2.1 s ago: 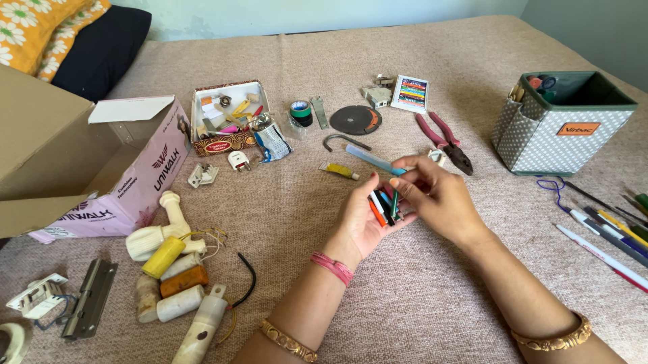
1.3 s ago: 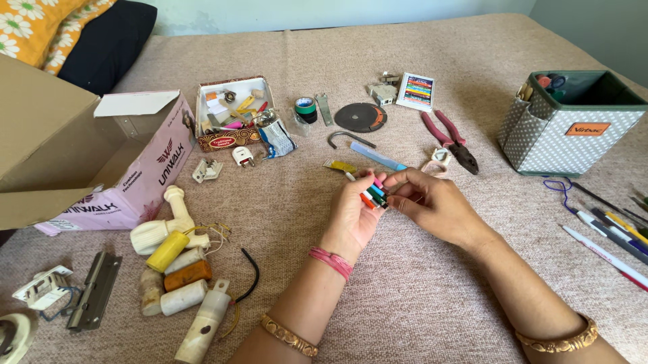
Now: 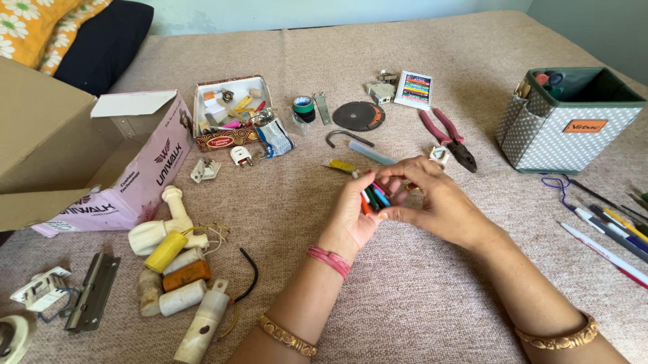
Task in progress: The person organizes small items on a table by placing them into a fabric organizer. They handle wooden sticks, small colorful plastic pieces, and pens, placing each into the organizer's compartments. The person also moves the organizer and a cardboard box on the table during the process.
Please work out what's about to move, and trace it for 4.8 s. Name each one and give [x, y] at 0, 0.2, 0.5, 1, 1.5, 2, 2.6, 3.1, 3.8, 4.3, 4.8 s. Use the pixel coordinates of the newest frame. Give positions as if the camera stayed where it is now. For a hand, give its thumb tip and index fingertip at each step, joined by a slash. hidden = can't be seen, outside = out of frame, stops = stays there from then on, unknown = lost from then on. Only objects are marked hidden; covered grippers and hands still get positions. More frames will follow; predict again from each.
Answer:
bundle of short colored pencils: [373, 197] [371, 198] [358, 168] [371, 182] [377, 204] [388, 211] [379, 208] [382, 214] [379, 203] [377, 195] [376, 196]
short yellow pencil: [412, 186] [412, 186] [412, 186] [416, 192] [444, 177] [399, 197] hidden hidden hidden hidden hidden
short red pencil: hidden hidden [439, 211] [439, 211] [439, 211] [435, 203] [431, 193] [391, 208] hidden hidden hidden
pale pink rubber band: [434, 167] [434, 167] [434, 167] [434, 167] [434, 167] [434, 167] [434, 167] [434, 167] hidden hidden [431, 181]
left hand: [372, 172]/[382, 174] [378, 174]/[382, 174] [371, 172]/[364, 160] [379, 189]/[376, 171] [382, 180]/[380, 177] [391, 182]/[405, 185] [384, 181]/[381, 184] [383, 182]/[393, 182] [392, 179]/[411, 169] [375, 173]/[369, 169] [377, 174]/[369, 169]
right hand: [385, 217]/[382, 174] [392, 206]/[390, 168] [444, 157]/[446, 147] [415, 198]/[407, 185] [433, 191]/[425, 182] [406, 203]/[399, 187] [429, 203]/[425, 191] [397, 213]/[384, 197] [383, 197]/[381, 171] [438, 178]/[434, 168] [438, 179]/[436, 180]

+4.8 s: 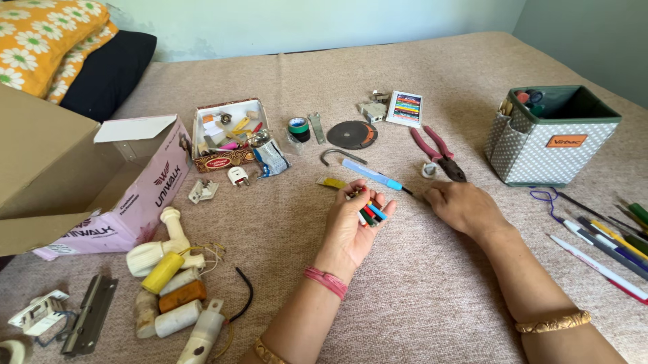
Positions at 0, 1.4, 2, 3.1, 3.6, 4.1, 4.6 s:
bundle of short colored pencils: [369, 211] [389, 207] [387, 206] [372, 200] [374, 202] [365, 200] [364, 198]
pale pink rubber band: [422, 196] [380, 199] [378, 199] [378, 186] [402, 203] [391, 197] [384, 194]
short white pencil: hidden [354, 192] [354, 193] hidden hidden [329, 184] [327, 183]
left hand: [369, 190]/[362, 185] [369, 185]/[373, 182] [368, 185]/[373, 183] [355, 174]/[368, 183] [355, 170]/[359, 181] [344, 174]/[355, 183] [339, 174]/[348, 182]
right hand: [429, 193]/[428, 195] [377, 223]/[388, 182] [375, 223]/[397, 186] [371, 233]/[397, 186] [415, 184]/[404, 201] [391, 205]/[379, 185] [383, 206]/[371, 185]

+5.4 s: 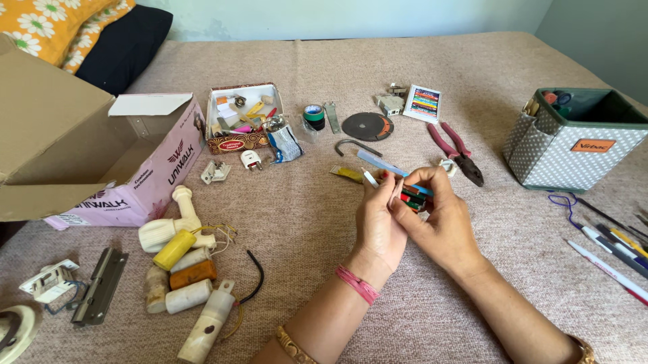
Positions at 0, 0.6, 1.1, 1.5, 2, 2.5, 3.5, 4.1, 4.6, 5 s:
bundle of short colored pencils: [410, 196] [395, 195] [393, 196] [396, 192] [395, 192] [389, 193] [390, 194] [393, 196] [394, 193] [398, 202]
pale pink rubber band: [397, 188] [394, 193] [393, 202] [396, 193] [396, 192] [392, 188] [392, 189] [398, 193] hidden hidden
short white pencil: [371, 179] [363, 182] [373, 167] [372, 175] [376, 180] [369, 174] [371, 171] [375, 177] [388, 192] [396, 195]
left hand: [385, 173]/[391, 172] [370, 171]/[388, 166] [383, 168]/[398, 160] [382, 179]/[388, 188] [387, 184]/[387, 200] [390, 173]/[392, 191] [386, 175]/[390, 187] [391, 183]/[394, 194] [406, 201]/[394, 197] [406, 207]/[388, 203]
right hand: [394, 203]/[410, 183] [411, 198]/[411, 177] [398, 218]/[394, 174] [402, 213]/[401, 165] [403, 211]/[400, 169] [395, 218]/[399, 163] [397, 218]/[400, 176] [402, 214]/[407, 192] [402, 203]/[401, 184] [419, 192]/[413, 183]

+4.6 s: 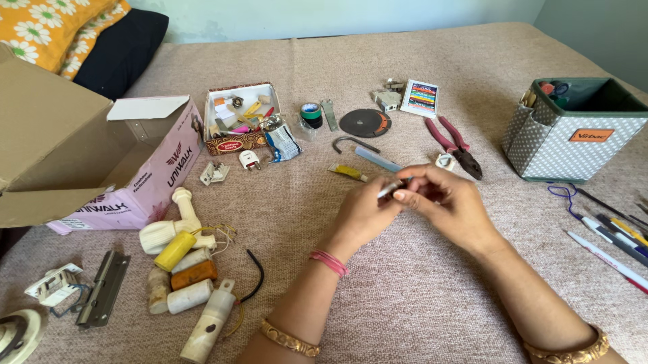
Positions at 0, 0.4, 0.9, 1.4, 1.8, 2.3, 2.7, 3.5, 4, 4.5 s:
bundle of short colored pencils: [393, 190] [397, 198] [396, 198] [396, 195] [393, 182] [387, 198] [368, 190] [359, 188] [366, 196] [520, 145]
grey dotted fabric organizer: [573, 129] [573, 129] [573, 129] [573, 129] [573, 129] [562, 129] [544, 126] [463, 224] stops
short white pencil: [387, 189] [395, 191] [404, 187] hidden hidden hidden hidden hidden hidden hidden
left hand: [404, 198]/[393, 194] [405, 204]/[388, 200] [405, 208]/[390, 197] [402, 200]/[392, 188] [402, 194]/[396, 189] [390, 177]/[393, 182] [357, 158]/[372, 176] [331, 148]/[372, 174] [340, 151]/[389, 166] [344, 150]/[382, 161]
right hand: [401, 200]/[399, 180] [417, 188]/[411, 180] [423, 181]/[420, 173] [441, 170]/[443, 166] [435, 173]/[430, 171] [534, 127]/[570, 108] [551, 148]/[565, 142] [375, 183]/[362, 158] [358, 184]/[364, 163] [533, 125]/[549, 109]

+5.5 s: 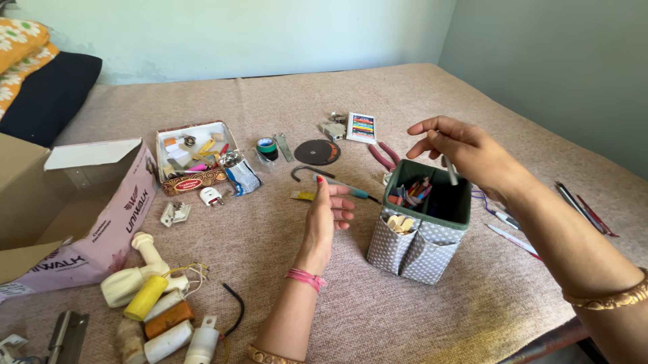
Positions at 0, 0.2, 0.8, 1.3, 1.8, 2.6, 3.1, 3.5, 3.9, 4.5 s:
grey dotted fabric organizer: [419, 222] [419, 222] [419, 222] [446, 177] [444, 146] [437, 138] [437, 138] [437, 138] [437, 138] [443, 138]
purple string: [480, 197] [480, 197] [480, 197] [480, 197] [480, 197] [482, 152] [484, 123] [459, 103] hidden hidden
left hand: [319, 180]/[350, 194] [321, 181]/[350, 194] [323, 183]/[350, 197] [330, 185]/[354, 200] [336, 189]/[354, 205] [356, 201]/[365, 217] [367, 204]/[369, 220] [371, 209]/[369, 228] stops
right hand: [431, 139]/[412, 138] [422, 134]/[404, 135] [445, 211]/[439, 191] [476, 198]/[483, 179] [457, 146]/[464, 131] [465, 187]/[460, 176] [493, 99]/[491, 93] [469, 91]/[464, 86] [445, 115]/[447, 115] [450, 134]/[464, 130]

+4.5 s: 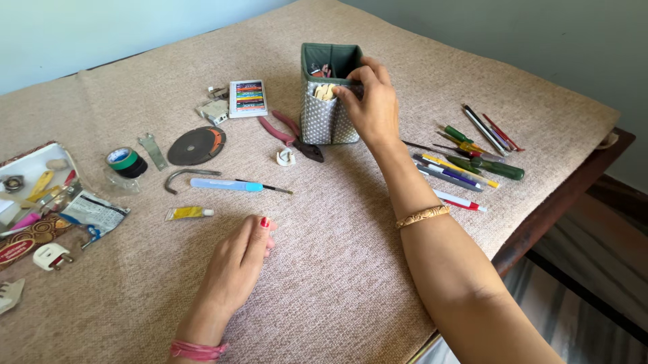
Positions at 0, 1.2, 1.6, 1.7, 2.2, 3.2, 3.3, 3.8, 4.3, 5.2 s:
grey dotted fabric organizer: [332, 95] [347, 106] stops
long black pencil: [487, 128] [487, 128] [487, 128] [478, 123] [460, 79] [280, 227] [280, 225] [279, 229] [288, 198] [417, 42]
long white pencil: [483, 131] [483, 131] [483, 131] [474, 127] [464, 76] [279, 240] [275, 243] [283, 246] [296, 234] [275, 185]
left hand: [262, 221]/[273, 230] [271, 228]/[273, 239] [275, 231]/[274, 237] [276, 233]/[275, 237] [275, 229]/[274, 237] [276, 238]/[257, 226] [277, 245]/[259, 226] [275, 247]/[268, 243] [272, 241]/[266, 238] [239, 210]/[239, 217]
right hand: [337, 89]/[352, 81] [426, 75]/[422, 69] [487, 144]/[499, 132] [487, 144]/[500, 135] [484, 116]/[472, 120] [311, 231]/[297, 207] [313, 224]/[299, 203] [309, 225]/[296, 210] [317, 194]/[311, 185] [392, 77]/[392, 68]

